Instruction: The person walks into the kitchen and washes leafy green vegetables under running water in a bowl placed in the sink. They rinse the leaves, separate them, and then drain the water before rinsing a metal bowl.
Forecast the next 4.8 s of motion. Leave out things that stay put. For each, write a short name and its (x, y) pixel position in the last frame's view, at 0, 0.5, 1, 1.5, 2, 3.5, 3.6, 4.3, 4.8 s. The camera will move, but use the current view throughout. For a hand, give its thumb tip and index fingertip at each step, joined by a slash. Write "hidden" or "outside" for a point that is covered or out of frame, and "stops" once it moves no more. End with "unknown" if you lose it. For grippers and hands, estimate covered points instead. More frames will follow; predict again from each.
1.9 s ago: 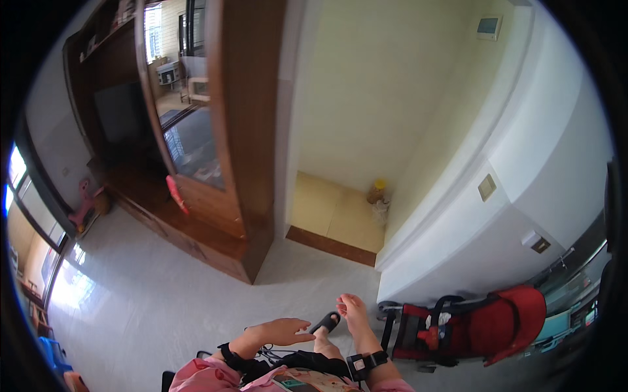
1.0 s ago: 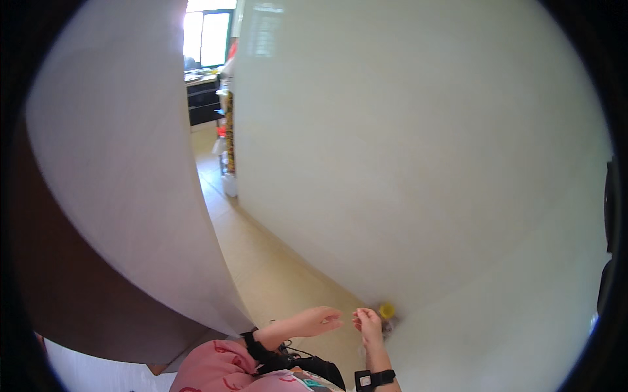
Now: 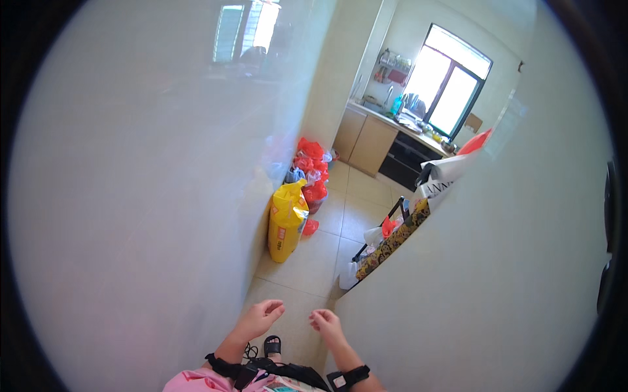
left hand: (282, 309)/(281, 302) (344, 184)/(344, 186) (357, 131)/(358, 133) (370, 120)/(369, 122) (371, 109)/(369, 110) (379, 118)/(377, 120) (378, 119)/(377, 121) (375, 119)/(375, 119) (372, 109)/(373, 109)
right hand: (313, 311)/(310, 312) (338, 200)/(336, 202) (356, 154)/(354, 157) (376, 134)/(375, 136) (380, 117)/(380, 119) (383, 119)/(382, 122) (383, 119)/(382, 122) (386, 122)/(386, 125) (381, 125)/(383, 128)

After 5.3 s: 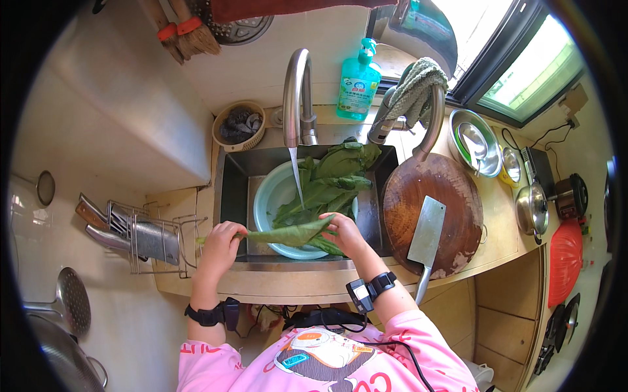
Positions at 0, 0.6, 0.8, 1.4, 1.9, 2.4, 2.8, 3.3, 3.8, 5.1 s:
bunch of leafy greens: (286, 233) (275, 222) (270, 208) (237, 196) (283, 194) (273, 200) (276, 202) (278, 202) (274, 203) (288, 188)
left hand: (239, 238)/(242, 233) (226, 226)/(230, 221) (237, 222)/(233, 211) (255, 212)/(262, 222) (289, 216)/(291, 214) (269, 222)/(265, 221) (271, 223)/(264, 224) (275, 221)/(270, 227) (269, 222)/(264, 222) (300, 193)/(304, 195)
right hand: (328, 218)/(324, 213) (345, 219)/(343, 213) (351, 225)/(358, 215) (327, 221)/(325, 210) (323, 196)/(326, 194) (321, 196)/(320, 194) (330, 195)/(330, 192) (305, 213)/(302, 207) (298, 217)/(296, 217) (361, 197)/(368, 181)

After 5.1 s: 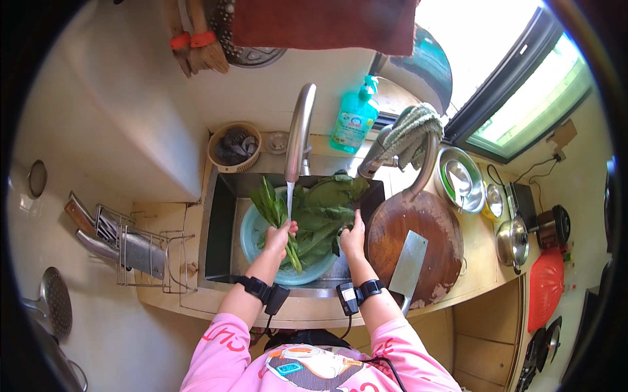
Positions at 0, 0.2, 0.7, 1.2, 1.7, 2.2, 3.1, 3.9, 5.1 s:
bunch of leafy greens: (276, 214) (269, 223) (269, 225) (280, 228) (292, 234) (286, 228) (239, 218) (261, 214) (232, 223)
left hand: (287, 220)/(291, 222) (283, 229)/(286, 230) (282, 248)/(279, 227) (296, 260)/(295, 244) (281, 253)/(277, 245) (269, 249)/(265, 240) (262, 236)/(261, 221) (272, 237)/(268, 228) (258, 228)/(251, 223)
right hand: (346, 227)/(354, 212) (333, 223)/(337, 209) (321, 226)/(320, 226) (302, 233)/(301, 221) (350, 200)/(348, 194) (342, 210)/(337, 207) (315, 217)/(313, 211) (327, 215)/(329, 206) (342, 240)/(344, 237)

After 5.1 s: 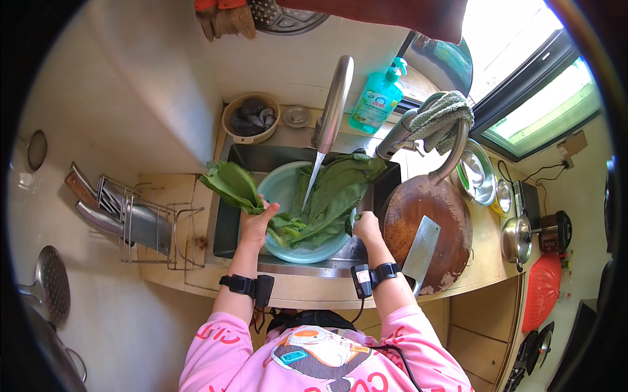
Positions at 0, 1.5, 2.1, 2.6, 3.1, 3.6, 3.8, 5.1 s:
bunch of leafy greens: (245, 196) (284, 197) (280, 189) (256, 195) (268, 205) (271, 206) (276, 206) (255, 196)
left hand: (272, 203)/(265, 197) (291, 219)/(289, 208) (281, 216)/(277, 205) (273, 218)/(268, 209) (283, 229)/(286, 211) (283, 231)/(287, 216) (286, 229)/(288, 219) (280, 216)/(271, 211)
right hand: (354, 221)/(356, 217) (321, 216)/(324, 199) (357, 200)/(354, 187) (352, 228)/(354, 226) (317, 192)/(314, 198) (328, 187)/(328, 184) (329, 194)/(325, 180) (346, 196)/(351, 202)

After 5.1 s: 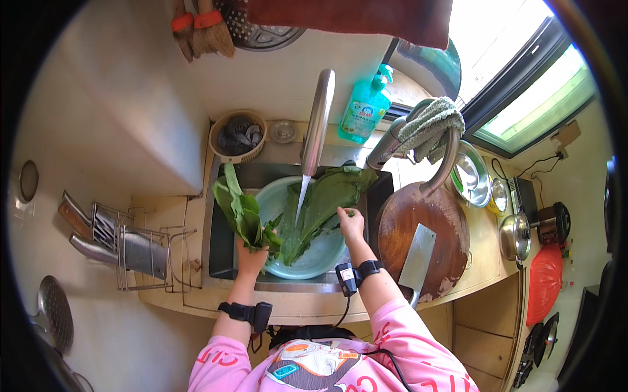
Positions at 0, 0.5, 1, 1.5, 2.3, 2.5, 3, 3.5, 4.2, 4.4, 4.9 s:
bunch of leafy greens: (246, 216) (250, 226) (267, 223) (277, 224) (238, 226) (236, 228) (237, 229) (239, 231) (246, 231) (247, 229) (244, 224)
left hand: (273, 234)/(263, 230) (276, 243)/(268, 232) (285, 246)/(277, 226) (281, 243)/(273, 231) (254, 238)/(248, 222) (256, 240)/(251, 227) (250, 238)/(242, 226) (253, 240)/(241, 224) (263, 240)/(253, 225) (267, 240)/(257, 226) (258, 231)/(249, 224)
right hand: (339, 208)/(345, 213) (318, 210)/(325, 212) (282, 238)/(291, 226) (324, 230)/(316, 220) (296, 238)/(300, 229) (305, 234)/(304, 240) (378, 213)/(367, 217) (295, 225)/(300, 214) (291, 230)/(291, 234) (289, 235)/(293, 237) (319, 205)/(309, 218)

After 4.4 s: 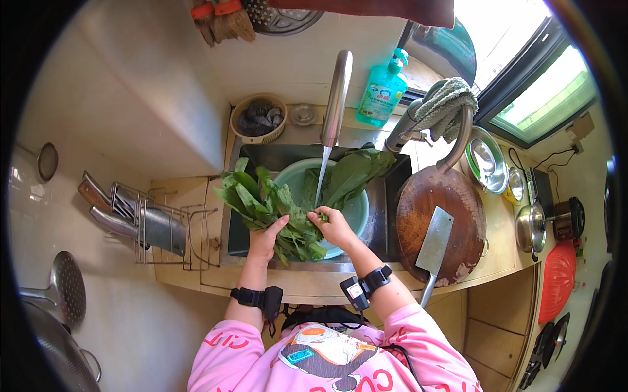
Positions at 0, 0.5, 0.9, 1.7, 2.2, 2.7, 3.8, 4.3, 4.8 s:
bunch of leafy greens: (267, 208) (265, 203) (275, 194) (256, 198) (264, 200) (265, 203) (275, 205) (294, 179) (250, 211)
left hand: (287, 218)/(277, 204) (278, 210)/(269, 203) (292, 216)/(284, 206) (278, 214)/(267, 205) (283, 212)/(274, 208) (286, 214)/(277, 205) (292, 229)/(282, 208) (307, 193)/(299, 187) (270, 217)/(259, 212)
right hand: (309, 214)/(312, 217) (339, 183)/(329, 197) (294, 212)/(305, 212) (319, 218)/(323, 225) (359, 192)/(359, 195) (336, 185)/(338, 187) (337, 185)/(343, 186) (365, 184)/(361, 185) (363, 179)/(365, 180)

